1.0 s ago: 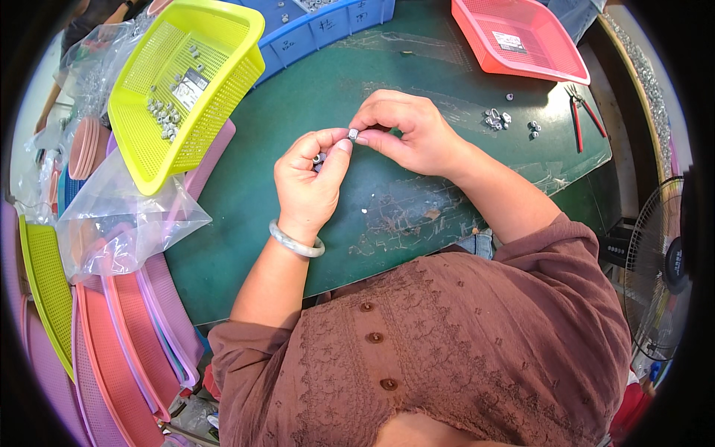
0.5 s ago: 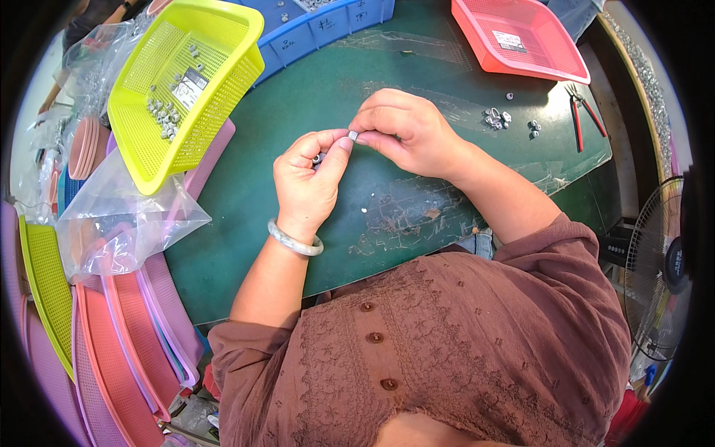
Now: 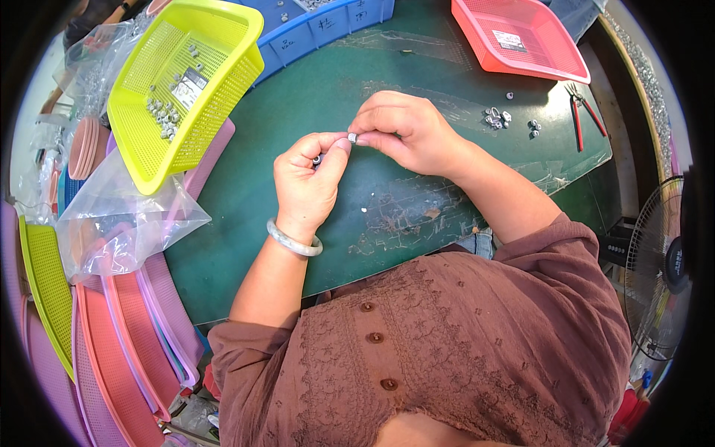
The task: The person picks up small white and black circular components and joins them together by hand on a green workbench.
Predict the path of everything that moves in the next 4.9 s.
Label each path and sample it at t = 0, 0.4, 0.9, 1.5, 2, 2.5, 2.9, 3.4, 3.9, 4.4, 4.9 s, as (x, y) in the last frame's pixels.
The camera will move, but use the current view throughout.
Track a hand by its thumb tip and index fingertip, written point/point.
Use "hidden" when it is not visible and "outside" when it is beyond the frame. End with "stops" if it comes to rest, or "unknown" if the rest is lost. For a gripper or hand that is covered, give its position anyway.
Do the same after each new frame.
small silver-white round component: (352, 137) (351, 135) (351, 135) (354, 138) (352, 138) (352, 137) (360, 124) hidden hidden hidden hidden
small silver-white round component: hidden hidden hidden hidden hidden hidden hidden hidden (412, 123) (360, 136) (360, 138)
handful of small metal components: (316, 161) (316, 161) (316, 162) (320, 162) (316, 159) (317, 159) (325, 163) (333, 168) (331, 170) hidden hidden
right hand: (364, 139)/(358, 131) (364, 139)/(352, 132) (362, 141)/(352, 134) (363, 142)/(354, 140) (360, 141)/(351, 139) (363, 141)/(355, 136) (368, 127)/(362, 123) outside (422, 120)/(411, 115) (370, 143)/(363, 136) (373, 139)/(369, 135)

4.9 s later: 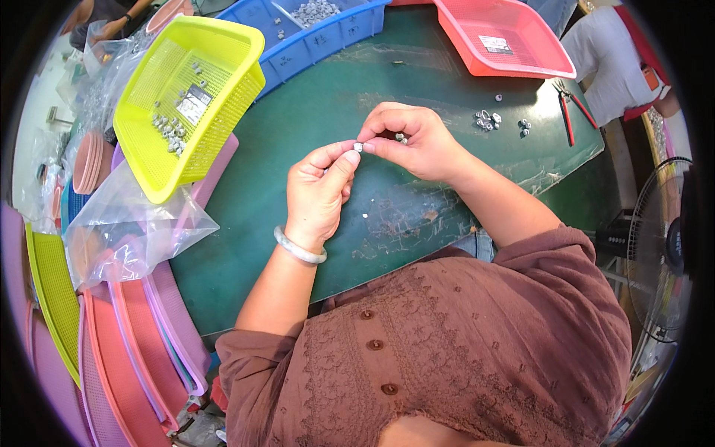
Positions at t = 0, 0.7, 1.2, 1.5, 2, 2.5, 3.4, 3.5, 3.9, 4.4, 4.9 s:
left hand: (354, 153)/(358, 145) (350, 151)/(359, 155) (347, 150)/(358, 157) (347, 150)/(359, 158) (343, 148)/(356, 161) (348, 150)/(355, 148) (349, 150)/(361, 154) (349, 151)/(361, 155) (348, 150)/(364, 159) stops

